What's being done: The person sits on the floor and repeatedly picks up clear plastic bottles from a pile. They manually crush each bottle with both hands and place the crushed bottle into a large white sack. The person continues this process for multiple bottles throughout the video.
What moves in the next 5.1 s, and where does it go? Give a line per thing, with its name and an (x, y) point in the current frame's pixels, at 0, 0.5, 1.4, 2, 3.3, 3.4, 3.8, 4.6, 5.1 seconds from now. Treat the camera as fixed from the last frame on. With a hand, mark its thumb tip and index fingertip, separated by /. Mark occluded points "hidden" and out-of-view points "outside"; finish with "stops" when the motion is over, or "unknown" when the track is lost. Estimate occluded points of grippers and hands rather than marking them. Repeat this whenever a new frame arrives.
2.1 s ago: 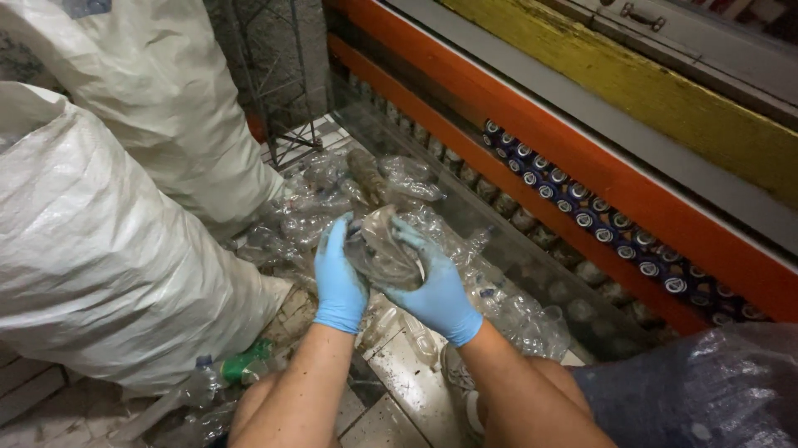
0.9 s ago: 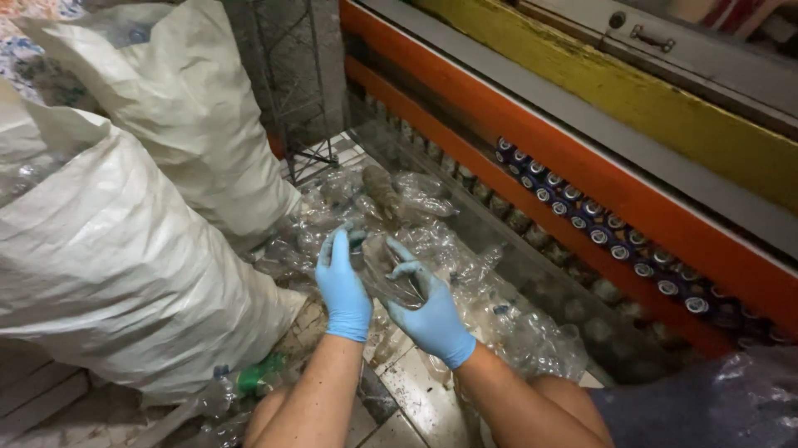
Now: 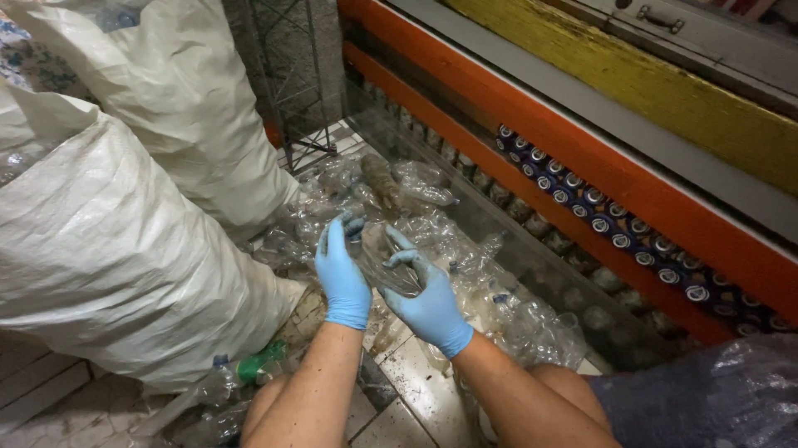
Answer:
crumpled clear plastic bottle: (384, 260) (386, 257) (387, 266) (398, 264) (410, 272) (409, 272) (411, 273) (432, 263) (444, 261)
left hand: (340, 217)/(351, 211) (341, 216)/(348, 203) (360, 225)/(370, 218) (370, 224)/(374, 214) (387, 248)/(394, 244) (388, 249)/(395, 245) (396, 248)/(401, 243) (442, 255)/(428, 229) (433, 276)/(427, 231)
right hand: (376, 288)/(387, 265) (383, 280)/(391, 265) (378, 289)/(390, 253) (377, 285)/(399, 256) (425, 262)/(419, 254) (420, 267)/(421, 244) (429, 281)/(435, 207) (452, 238)/(441, 227) (443, 256)/(448, 231)

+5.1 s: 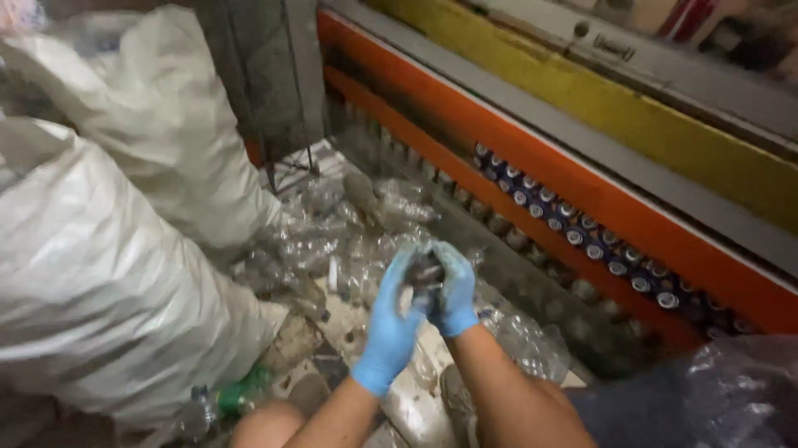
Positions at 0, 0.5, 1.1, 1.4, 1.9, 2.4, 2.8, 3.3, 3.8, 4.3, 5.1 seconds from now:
crumpled clear plastic bottle: (424, 276) (408, 350) (407, 354) (402, 358) (397, 260) (407, 266) (356, 292) outside outside outside hidden
left hand: (412, 291)/(406, 248) (399, 311)/(413, 296) (403, 317)/(416, 298) (384, 316)/(399, 305) (374, 224)/(385, 213) (429, 313)/(391, 238) (363, 315)/(340, 257) outside outside outside outside
right hand: (424, 272)/(428, 247) (415, 316)/(402, 310) (413, 321)/(399, 340) (404, 318)/(390, 322) (415, 249)/(409, 240) (435, 232)/(415, 231) (427, 262)/(377, 262) (398, 283)/(385, 281) (377, 291)/(373, 291) (381, 293)/(375, 293) (434, 263)/(434, 263)

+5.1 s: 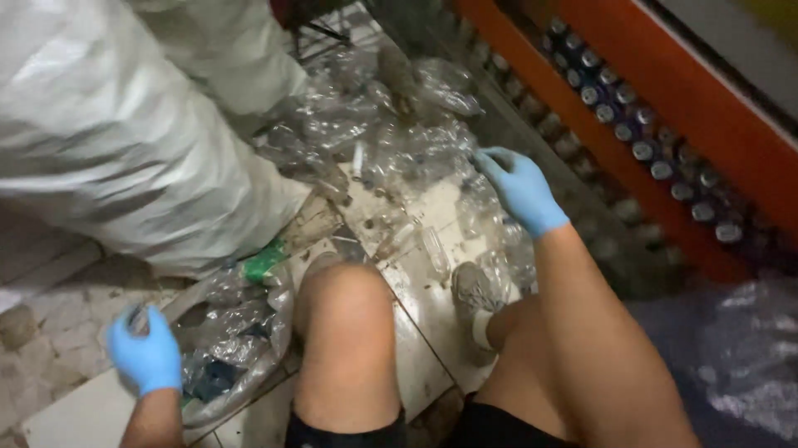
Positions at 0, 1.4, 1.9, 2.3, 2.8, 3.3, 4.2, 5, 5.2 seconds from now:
clear plastic bottle with blue neck: (480, 209) (479, 251) (432, 228) (392, 190) (369, 194) (351, 174) (410, 113) (432, 101) (444, 97)
left hand: (157, 313)/(140, 308) (399, 259)/(398, 254) (411, 223)/(389, 215) (388, 136)/(359, 143) (356, 141)/(352, 149) (320, 115)/(328, 139) (427, 140)/(412, 133) (414, 142)/(408, 138) (428, 151)/(424, 157)
right hand: (474, 156)/(473, 157) (460, 233)/(481, 230) (419, 209)/(437, 215) (385, 242)/(405, 208) (356, 237)/(376, 230) (353, 211)/(361, 210) (406, 156)/(407, 161) (419, 148)/(422, 148) (436, 135)/(433, 145)

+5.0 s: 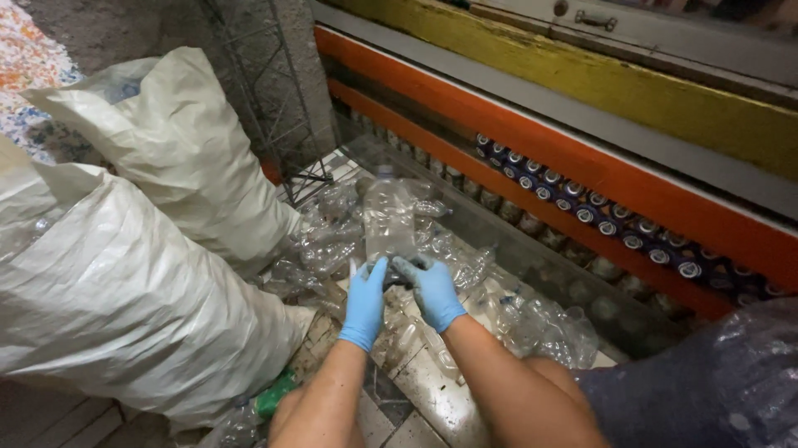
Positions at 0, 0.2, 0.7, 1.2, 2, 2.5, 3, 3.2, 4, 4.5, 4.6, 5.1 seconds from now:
clear plastic bottle with blue neck: (389, 224) (397, 219) (390, 218) (390, 220) (360, 253) (339, 262) (349, 251) (347, 250) (337, 259) (355, 264) (356, 261) (377, 282)
left hand: (384, 255)/(381, 252) (397, 260)/(397, 265) (383, 254)/(387, 263) (385, 260)/(383, 260) (348, 249)/(382, 249) (352, 253)/(364, 274) (362, 247)/(377, 241) (351, 248)/(365, 241) (362, 252)/(353, 247) (355, 250)/(351, 252) (340, 248)/(345, 251) (383, 254)/(380, 249)
right hand: (390, 259)/(395, 258) (401, 246)/(402, 253) (402, 251)/(401, 257) (383, 260)/(391, 270) (368, 275)/(379, 306) (376, 302)/(381, 303) (362, 307)/(386, 262) (362, 303)/(382, 264) (362, 289)/(368, 290) (369, 285)/(367, 301) (373, 285)/(371, 304) (372, 273)/(381, 280)

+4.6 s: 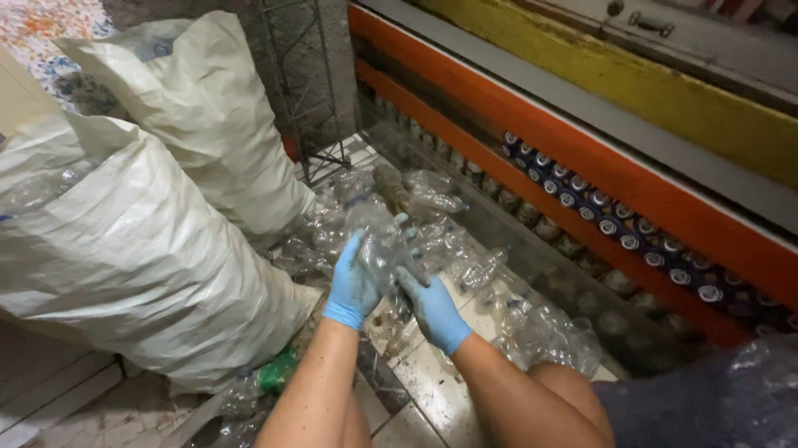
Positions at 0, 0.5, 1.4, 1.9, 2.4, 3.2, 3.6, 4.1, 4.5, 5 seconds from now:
clear plastic bottle with blue neck: (380, 246) (398, 270) (410, 272) (416, 270) (363, 260) (365, 248) (389, 256) (377, 256) (374, 275) (375, 272)
left hand: (366, 232)/(370, 235) (407, 242)/(403, 237) (407, 241)/(410, 238) (401, 252)/(406, 248) (337, 220)/(360, 213) (373, 226)/(391, 240) (392, 246)/(368, 240) (331, 227)/(356, 221) (372, 232)/(366, 243) (350, 213)/(374, 233)
right hand: (396, 272)/(391, 291) (395, 260)/(401, 268) (404, 259)/(407, 270) (409, 256)/(409, 267) (397, 278)/(397, 293) (407, 273)/(388, 293) (395, 300)/(391, 309) (373, 298)/(382, 318) (373, 317)/(385, 319) (384, 315)/(397, 317)

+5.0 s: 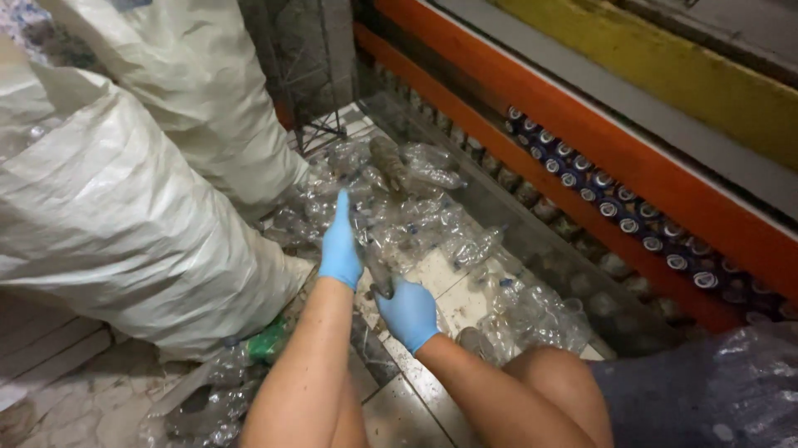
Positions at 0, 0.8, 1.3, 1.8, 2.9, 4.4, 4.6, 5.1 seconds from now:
clear plastic bottle with blue neck: (369, 249) (372, 255) (379, 247) (392, 251) (392, 249) (401, 245) (399, 240) (405, 254)
left hand: (345, 186)/(370, 208) (344, 182)/(369, 211) (353, 189)/(368, 208) (396, 199)/(379, 207) (397, 206)/(387, 207) (410, 219)/(401, 215) (404, 218)/(397, 214) (418, 234)/(413, 227)
right hand: (376, 292)/(390, 295) (375, 279)/(381, 280) (387, 264)/(390, 255) (389, 252)/(391, 279) (391, 248)/(398, 273) (394, 250)/(397, 257) (387, 254)/(393, 263) (399, 267)/(398, 273)

